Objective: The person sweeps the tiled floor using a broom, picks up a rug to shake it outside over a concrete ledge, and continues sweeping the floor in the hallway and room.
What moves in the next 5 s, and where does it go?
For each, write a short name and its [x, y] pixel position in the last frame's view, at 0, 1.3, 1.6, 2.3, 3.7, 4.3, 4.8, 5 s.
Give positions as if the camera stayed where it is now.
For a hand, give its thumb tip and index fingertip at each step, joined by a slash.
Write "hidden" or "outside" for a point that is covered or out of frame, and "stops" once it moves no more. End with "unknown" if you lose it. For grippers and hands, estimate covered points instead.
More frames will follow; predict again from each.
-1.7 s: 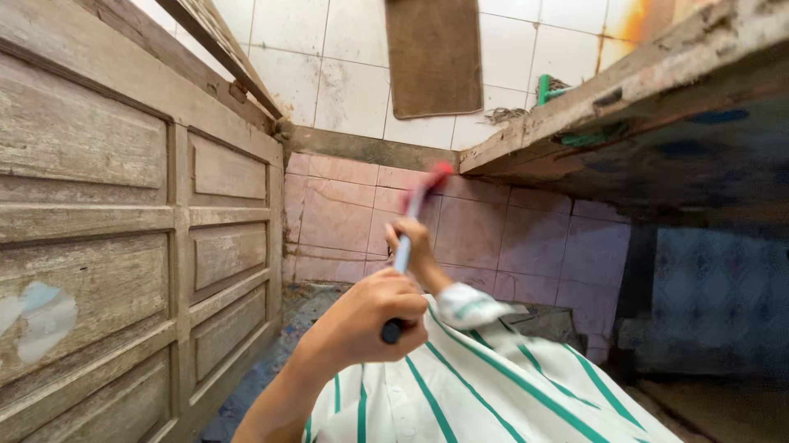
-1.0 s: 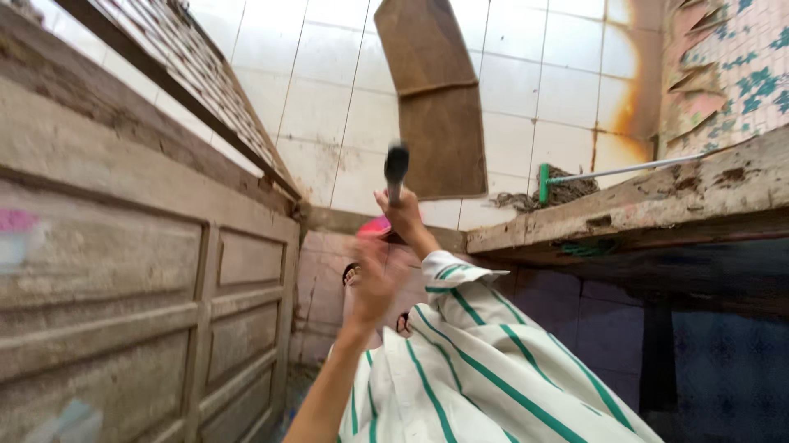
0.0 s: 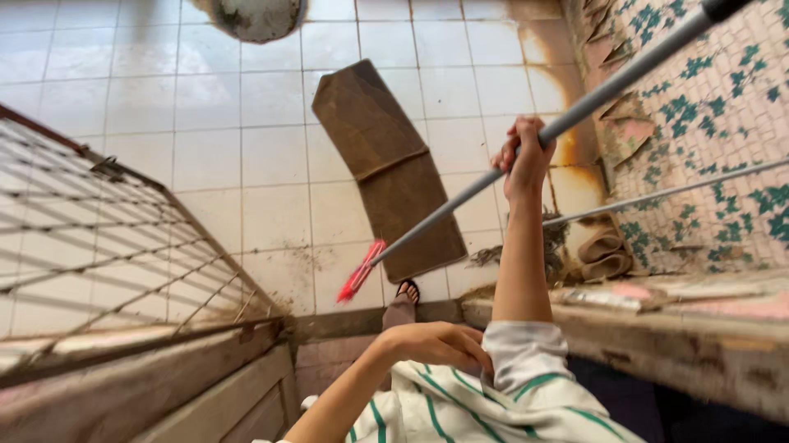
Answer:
red-bristled broom with grey handle: [512, 166] [485, 132] [486, 148] hidden [689, 8] outside outside outside
brown rug: [388, 170] [388, 170] [388, 170] [381, 160] [474, 7] outside outside outside
left hand: [468, 367]/[485, 370] [377, 179]/[370, 170] [372, 184]/[356, 182] [368, 176]/[369, 171] outside outside outside outside
right hand: [521, 122]/[518, 138] [529, 95]/[526, 105] [542, 115]/[535, 124] unknown

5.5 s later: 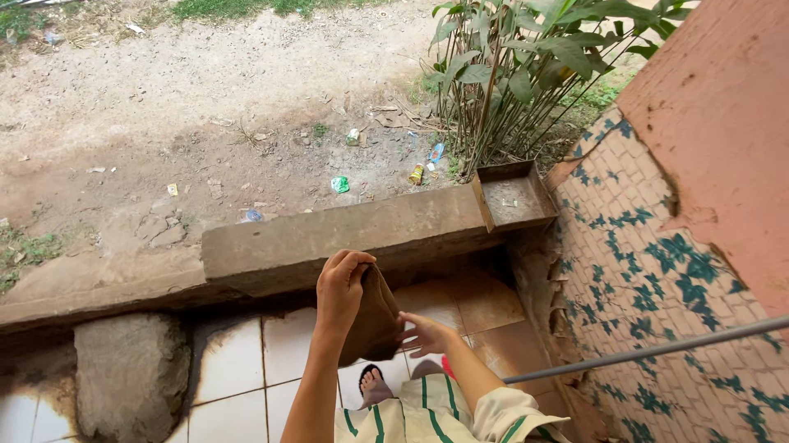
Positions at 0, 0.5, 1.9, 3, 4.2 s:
brown rug: [372, 317] [326, 195] [365, 190] [357, 208] [370, 239]
left hand: [364, 263]/[370, 259] [283, 95]/[293, 86] [307, 169]/[310, 168] [285, 208]/[287, 204] [588, 328]/[596, 328]
right hand: [400, 312]/[394, 323] [376, 180]/[373, 184] [409, 147]/[412, 154] [434, 191]/[433, 203] [659, 322]/[702, 340]

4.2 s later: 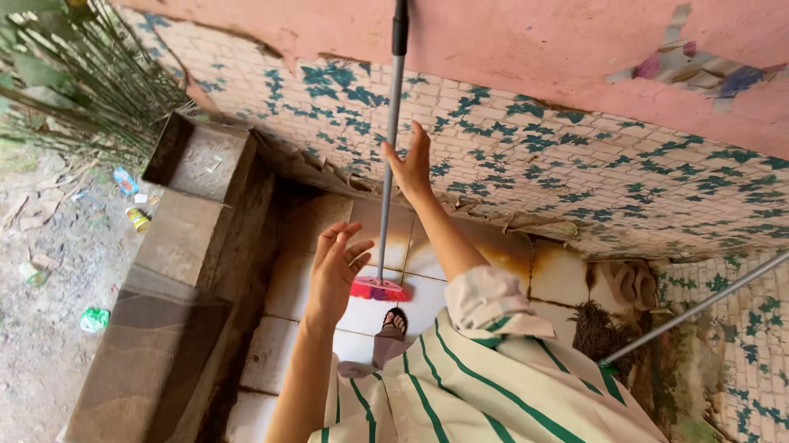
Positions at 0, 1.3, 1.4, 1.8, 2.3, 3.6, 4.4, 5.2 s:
red-bristled broom with grey handle: [388, 178] [382, 266] [410, 252] [472, 277] [512, 285] [633, 306] [690, 388] outside
string mop with green head: [672, 324] [672, 324] [672, 324] [672, 324] [672, 324] [672, 324] [672, 324] outside
left hand: [337, 237]/[345, 224] [398, 315]/[371, 314] [441, 293]/[415, 295] [542, 316]/[516, 297] [602, 252]/[584, 246] [762, 303]/[758, 293] [727, 250]/[713, 237] outside
right hand: [384, 142]/[414, 120] [363, 275]/[381, 276] [393, 253]/[409, 258] [456, 261]/[463, 274] [490, 279]/[497, 288] [614, 299]/[614, 306] [734, 366]/[723, 374] outside

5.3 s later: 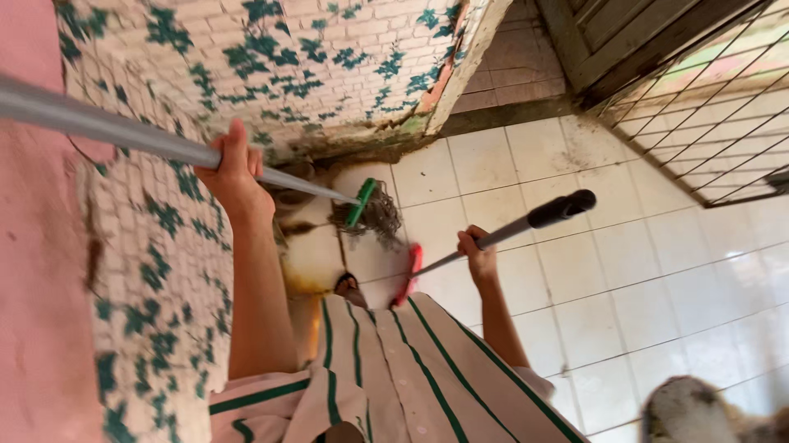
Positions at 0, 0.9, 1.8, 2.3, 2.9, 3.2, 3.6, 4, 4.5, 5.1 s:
red-bristled broom with grey handle: [487, 241] [336, 262] [417, 239] [420, 215] [435, 210] [481, 190] [481, 217] [403, 233] [505, 237] [478, 209]
string mop with green head: [265, 175] [178, 393] [188, 333] [201, 323] [229, 294] [228, 299] [243, 286] [230, 289] [237, 234] [235, 155]
left hand: [234, 126]/[234, 168] [60, 368]/[111, 402] [116, 306]/[145, 349] [137, 286]/[157, 331] [180, 253]/[186, 291] [176, 257]/[182, 295] [199, 249]/[206, 291] [178, 250]/[189, 291] [156, 181]/[173, 224] [186, 118]/[158, 134]
right hand: [459, 231]/[467, 245] [330, 265]/[340, 264] [412, 217]/[426, 229] [432, 196]/[438, 211] [449, 195]/[453, 209] [492, 167]/[497, 182] [486, 195]/[491, 208] [405, 226]/[409, 238] [503, 221]/[511, 233] [470, 188]/[481, 204]

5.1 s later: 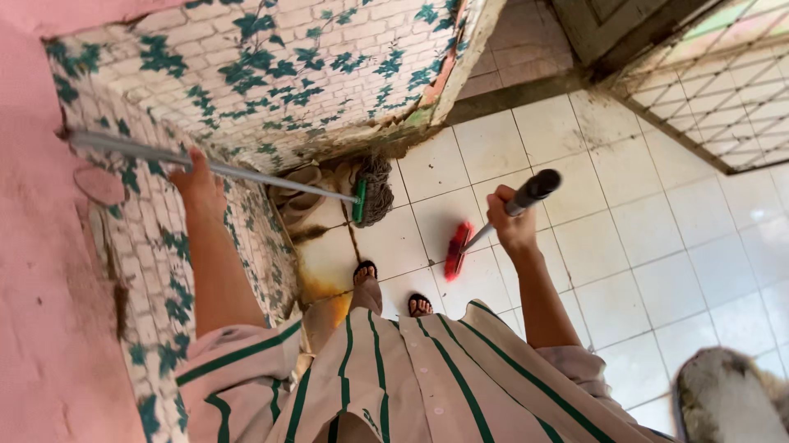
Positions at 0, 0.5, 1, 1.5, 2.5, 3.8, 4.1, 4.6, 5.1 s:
red-bristled broom with grey handle: [499, 219] [346, 207] [440, 235] [498, 153] [564, 63] [632, 11] outside outside outside
string mop with green head: [247, 175] outside stops
left hand: [196, 148]/[170, 165] [246, 211]/[273, 168] [407, 210]/[396, 216] [531, 140]/[522, 137] [651, 58]/[635, 48] outside outside outside outside
right hand: [489, 197]/[502, 214] [346, 223]/[339, 215] [417, 248]/[419, 248] [465, 163]/[470, 175] [507, 75]/[513, 93] [570, 64]/[580, 68] [576, 12]/[583, 17] outside outside

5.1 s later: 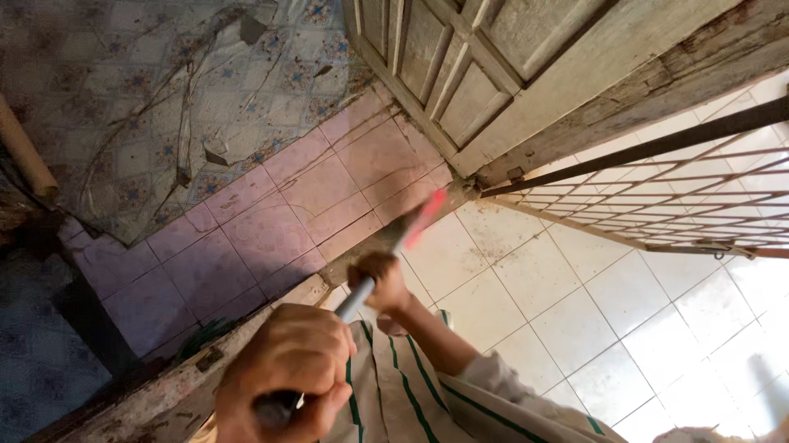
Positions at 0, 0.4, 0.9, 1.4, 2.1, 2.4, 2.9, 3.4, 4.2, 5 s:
red-bristled broom with grey handle: [367, 283] [397, 182] [403, 265] [433, 296] [264, 326] [232, 302] [305, 331] [325, 263] [332, 272] outside
left hand: [345, 383]/[320, 386] [437, 252]/[423, 253] [402, 372]/[372, 378] [397, 311]/[391, 311] [313, 417]/outside [338, 286]/[333, 292] [321, 411]/[296, 429] [355, 339]/[341, 350] [373, 357]/[346, 372] outside
right hand: [353, 273]/[366, 282] [378, 185]/[388, 190] [382, 249]/[390, 260] [409, 296]/[417, 299] [257, 323]/[282, 319] [256, 308]/[276, 305] [308, 321]/[328, 325] [313, 264]/[333, 270] [316, 264]/[333, 270] [276, 423]/[289, 428]

